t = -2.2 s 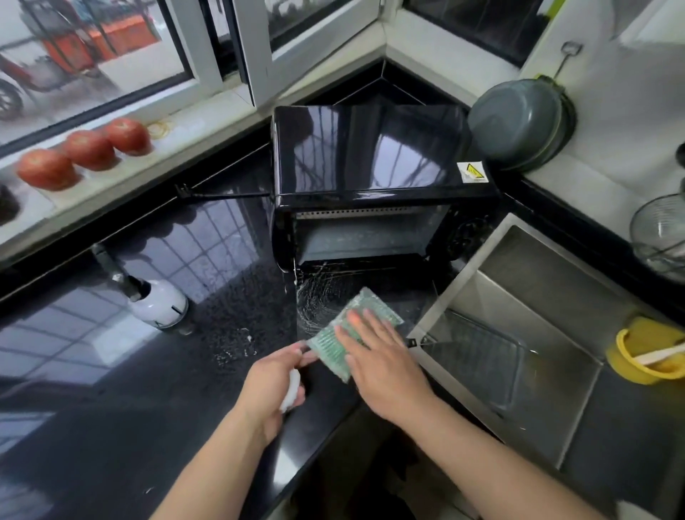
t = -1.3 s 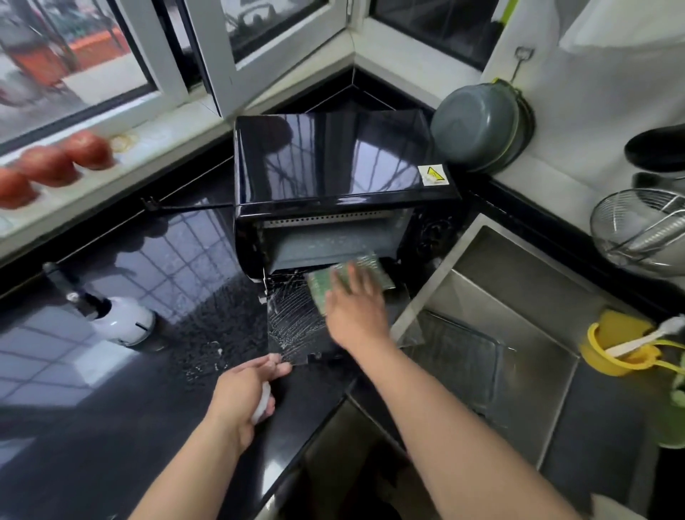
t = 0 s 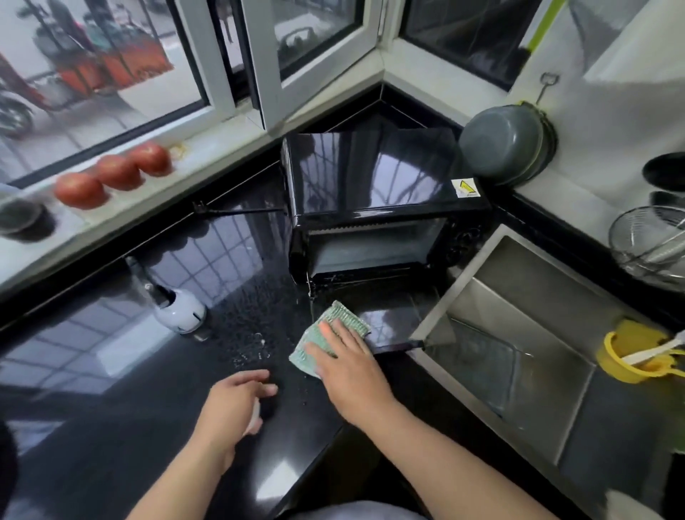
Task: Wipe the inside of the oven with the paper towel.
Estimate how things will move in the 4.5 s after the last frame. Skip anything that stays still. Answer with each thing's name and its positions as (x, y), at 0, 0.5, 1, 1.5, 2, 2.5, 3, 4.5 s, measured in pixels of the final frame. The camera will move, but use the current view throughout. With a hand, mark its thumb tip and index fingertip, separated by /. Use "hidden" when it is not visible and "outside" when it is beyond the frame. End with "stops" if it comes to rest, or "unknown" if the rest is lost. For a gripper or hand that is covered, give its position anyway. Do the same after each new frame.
green striped cleaning cloth: (326, 338) (304, 323) (255, 329) stops
white paper towel: (254, 414) (170, 458) (251, 383) (430, 313) (427, 295) (459, 277) (473, 256) (432, 288)
left hand: (268, 395)/(272, 379) (177, 416)/(192, 416) (250, 392)/(255, 359) (401, 310)/(415, 305) (386, 269)/(395, 259) (440, 214)/(452, 237) (413, 215)/(447, 218) (479, 331)/(461, 323)
right hand: (323, 370)/(312, 344) (313, 333)/(301, 315) (296, 372)/(288, 375) (473, 286)/(445, 300) (474, 304)/(482, 319) (458, 266)/(436, 254) (503, 190)/(513, 228) (445, 264)/(406, 286)

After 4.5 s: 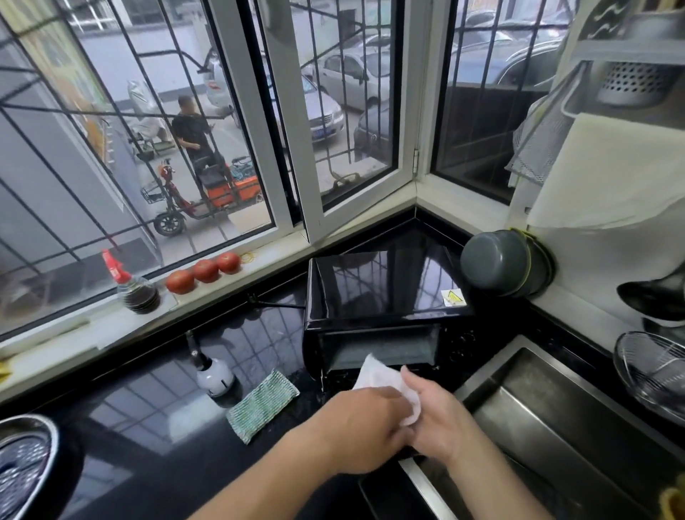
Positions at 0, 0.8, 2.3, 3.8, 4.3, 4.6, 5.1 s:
white paper towel: (385, 384) (483, 432) (386, 346) (350, 347) (366, 347) (360, 340) (328, 367)
left hand: (409, 428)/(403, 420) (312, 341)/(336, 301) (318, 307)/(317, 286) (310, 308)/(316, 285) (310, 309)/(316, 286) stops
right hand: (405, 364)/(374, 380) (506, 411)/(493, 410) (365, 368)/(374, 358) (344, 361)/(330, 367) (354, 373)/(353, 376) (368, 339)/(357, 339) (332, 354)/(334, 360)

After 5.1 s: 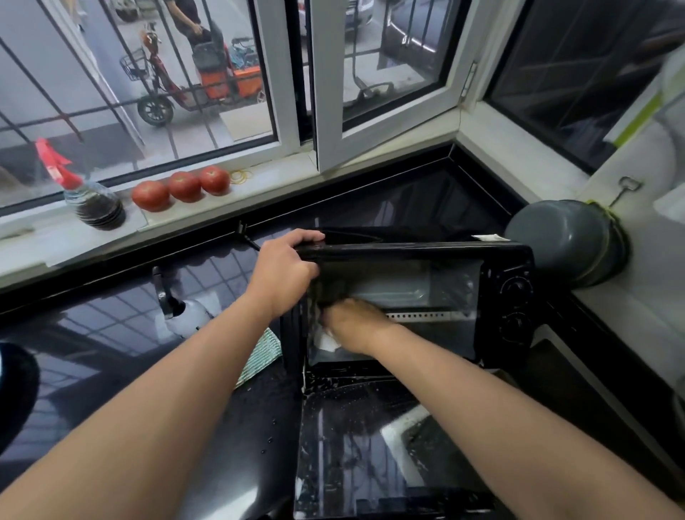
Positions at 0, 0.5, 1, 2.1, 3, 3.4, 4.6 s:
white paper towel: (325, 336) (338, 308) (334, 316) (334, 333) (337, 329) (436, 318) (466, 332)
right hand: (333, 322)/(333, 328) (339, 341)/(336, 329) (332, 344)/(328, 342) (362, 360)/(315, 358) (354, 371)/(329, 365) (415, 335)/(418, 335) (480, 311)/(459, 309)

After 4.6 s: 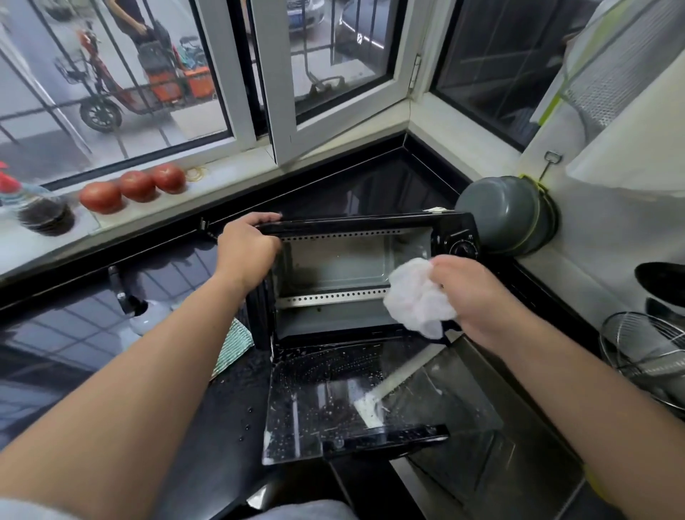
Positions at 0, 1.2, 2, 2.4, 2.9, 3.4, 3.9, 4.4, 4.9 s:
white paper towel: (417, 297) (332, 288) (337, 304) (315, 309) (360, 288) (364, 297) (384, 294) (389, 294) (357, 285)
right hand: (428, 276)/(410, 277) (300, 282)/(306, 293) (304, 274)/(316, 303) (292, 281)/(288, 300) (333, 280)/(342, 289) (322, 281)/(339, 290) (357, 289)/(371, 290) (349, 281)/(364, 281) (336, 287)/(343, 284)

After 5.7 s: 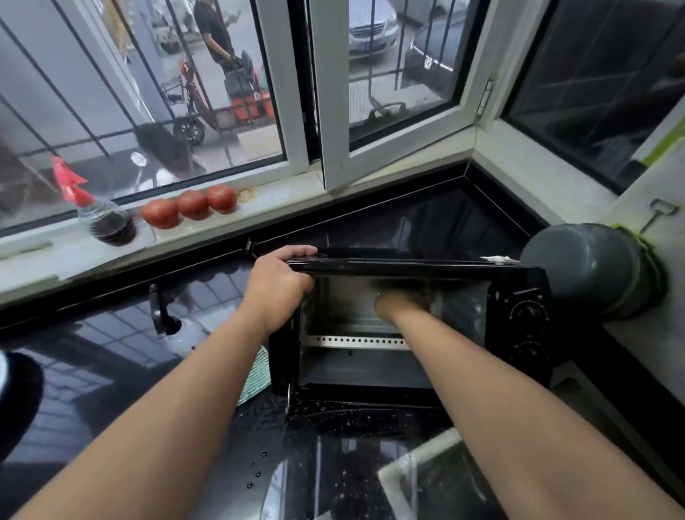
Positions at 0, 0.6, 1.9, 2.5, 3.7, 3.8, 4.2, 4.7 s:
white paper towel: (412, 289) (428, 298) hidden hidden hidden hidden hidden (409, 273)
black toaster oven: (412, 332) (407, 332) (410, 319) (411, 316) (408, 316) (405, 317) (404, 311) (396, 304)
left hand: (306, 290)/(318, 256) (306, 292)/(317, 256) (306, 280)/(317, 249) (305, 279)/(317, 248) (309, 268)/(318, 244) (310, 268)/(318, 243) (306, 265)/(317, 240) (311, 266)/(323, 243)
right hand: (388, 305)/(391, 307) (394, 320)/(416, 310) (324, 299)/(319, 298) (319, 279)/(313, 264) (340, 287)/(340, 277) (325, 296)/(321, 289) (322, 290)/(321, 290) (407, 271)/(424, 263)

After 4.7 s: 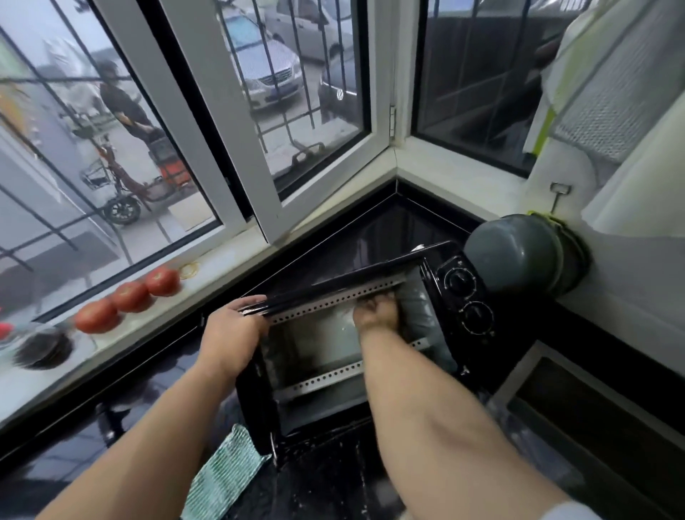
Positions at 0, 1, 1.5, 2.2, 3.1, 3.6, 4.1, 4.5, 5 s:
white paper towel: (369, 303) (349, 304) (387, 289) (385, 290) (394, 277) (312, 316) (330, 306) (304, 318) (309, 324)
right hand: (367, 302)/(379, 289) (357, 292)/(353, 283) (374, 299)/(387, 297) (380, 288)/(388, 291) (393, 283)/(383, 277) (316, 313)/(313, 309) (319, 308)/(324, 306) (310, 306)/(311, 302) (326, 332)/(319, 323)

